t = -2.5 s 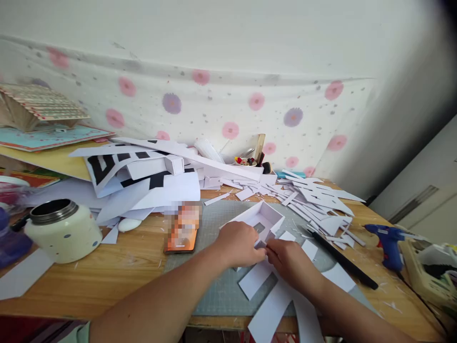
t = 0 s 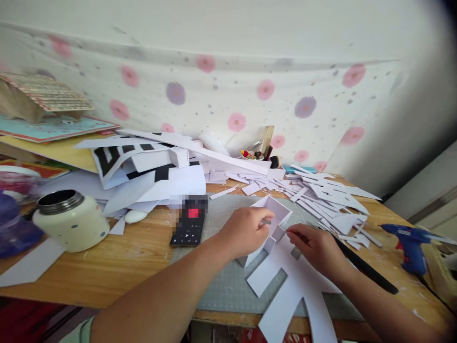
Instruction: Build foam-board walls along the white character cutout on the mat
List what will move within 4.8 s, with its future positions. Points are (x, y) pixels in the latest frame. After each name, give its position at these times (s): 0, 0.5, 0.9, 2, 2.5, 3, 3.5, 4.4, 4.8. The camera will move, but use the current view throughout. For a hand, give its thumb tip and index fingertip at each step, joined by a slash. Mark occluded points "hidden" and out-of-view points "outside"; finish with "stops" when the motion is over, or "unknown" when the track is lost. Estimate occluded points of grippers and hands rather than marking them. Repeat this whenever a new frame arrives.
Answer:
white foam-board character cutout with walls: (282, 253) (282, 255) (280, 256) (286, 260) (293, 264) (291, 270) (275, 238) (273, 234) (277, 237)
black utility knife: (366, 269) (366, 269) (366, 269) (366, 269) (351, 249) (341, 237) (367, 230) hidden hidden
left hand: (264, 226)/(275, 219) (266, 224)/(274, 227) (260, 218)/(265, 221) (250, 228)/(257, 227) (249, 231)/(258, 229) (248, 228)/(260, 223) (237, 209)/(243, 204) (237, 212)/(239, 208) (241, 201)/(244, 200)
right hand: (289, 234)/(286, 236) (294, 235)/(292, 235) (297, 239)/(312, 249) (296, 263)/(288, 250) (309, 240)/(305, 240) (337, 244)/(329, 232) (354, 234)/(352, 228) (334, 222)/(327, 221) (323, 220)/(320, 222)

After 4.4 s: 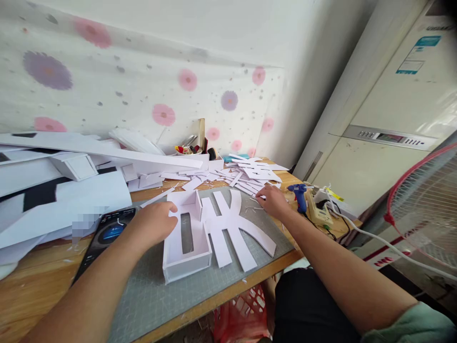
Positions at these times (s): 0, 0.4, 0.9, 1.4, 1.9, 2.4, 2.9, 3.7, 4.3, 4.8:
white foam-board character cutout with walls: (213, 226) (214, 228) (215, 230) (215, 228) (215, 229) (216, 235) (214, 235) (212, 238) (212, 235) (215, 228)
thin white foam sliver: hidden hidden (255, 199) (255, 194) (234, 194) (202, 214) (201, 218) hidden hidden (210, 200)
left hand: (170, 218)/(175, 212) (171, 205)/(177, 202) (182, 212)/(193, 211) (179, 209)/(189, 209) (179, 211)/(190, 211) (181, 214)/(192, 213) (182, 215)/(192, 214) (178, 216)/(188, 216) (169, 211)/(178, 207) (176, 210)/(187, 209)
right hand: (260, 198)/(256, 198) (253, 199)/(252, 201) (258, 200)/(253, 199) (257, 196)/(256, 198) (236, 195)/(235, 196) (210, 210)/(206, 216) (207, 211)/(207, 219) (200, 215)/(199, 220) (193, 211)/(193, 216) (211, 200)/(215, 200)

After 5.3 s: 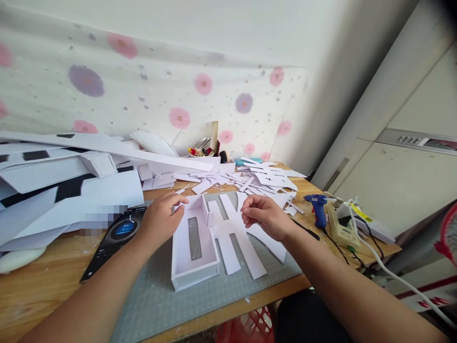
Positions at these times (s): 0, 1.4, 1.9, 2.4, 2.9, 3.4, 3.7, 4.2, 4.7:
white foam-board character cutout with walls: (220, 230) (207, 244) stops
thin white foam sliver: (241, 211) (208, 221) (207, 223) (207, 224) (210, 228) (211, 229) (211, 229) (246, 202) hidden
left hand: (185, 205)/(189, 204) (205, 218)/(203, 224) (205, 221)/(203, 225) (205, 220)/(202, 225) (204, 224)/(202, 228) (205, 226)/(203, 230) (205, 224)/(203, 229) (189, 208)/(186, 218) (186, 207)/(179, 227)
right hand: (242, 211)/(246, 211) (210, 223)/(214, 227) (207, 228)/(214, 234) (209, 228)/(214, 234) (212, 229)/(219, 236) (214, 230)/(221, 238) (215, 231)/(222, 239) (248, 202)/(251, 208) (238, 307)/(230, 319)

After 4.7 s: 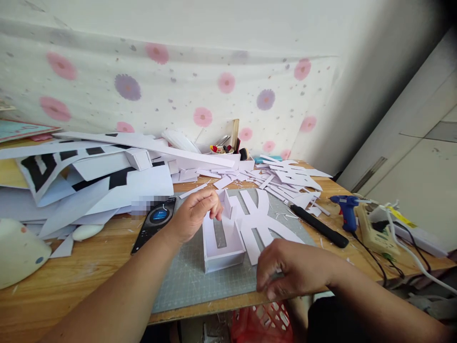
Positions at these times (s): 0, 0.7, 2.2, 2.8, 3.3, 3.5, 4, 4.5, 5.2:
white foam-board character cutout with walls: (245, 224) (245, 226) (254, 242) (253, 227) (235, 234) (237, 239) (245, 234) (242, 232) (236, 234)
black utility knife: (318, 226) hidden (307, 212) (311, 223) (306, 224) (304, 224) (304, 221) (303, 226) (277, 211)
left hand: (217, 196)/(212, 214) (225, 282)/(241, 285) (194, 241)/(202, 245) (215, 235)/(210, 214) (195, 219)/(197, 207) (195, 220)/(199, 207) (209, 214)/(217, 203) (214, 209)/(219, 209) (214, 210)/(225, 209)
right hand: (267, 290)/(259, 299) (274, 210)/(271, 207) (307, 211)/(304, 198) (297, 207)/(290, 191) unknown

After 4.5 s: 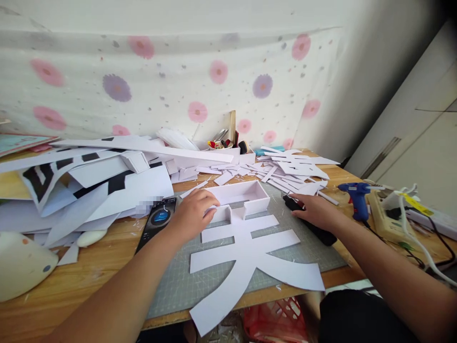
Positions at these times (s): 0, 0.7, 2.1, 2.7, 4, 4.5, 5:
black utility knife: (308, 219) (281, 205) (252, 219) (250, 216) (248, 219) stops
left hand: (213, 208)/(219, 207) (213, 209)/(225, 207) (219, 220)/(231, 218) (215, 215)/(233, 210) (214, 213)/(233, 209) (215, 212)/(233, 209) (218, 212)/(233, 207)
right hand: (294, 211)/(289, 197) (279, 204)/(267, 194) (253, 223)/(253, 217) (252, 220)/(256, 217) (252, 221)/(258, 221) stops

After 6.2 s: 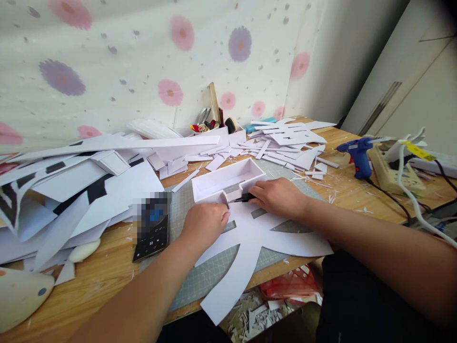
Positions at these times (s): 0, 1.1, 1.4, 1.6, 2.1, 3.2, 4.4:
left hand: (227, 213)/(224, 218) (226, 214)/(223, 219) (226, 213)/(223, 219) (226, 214)/(223, 219) (226, 213)/(224, 218) (227, 213)/(226, 215) (220, 220)/(221, 225)

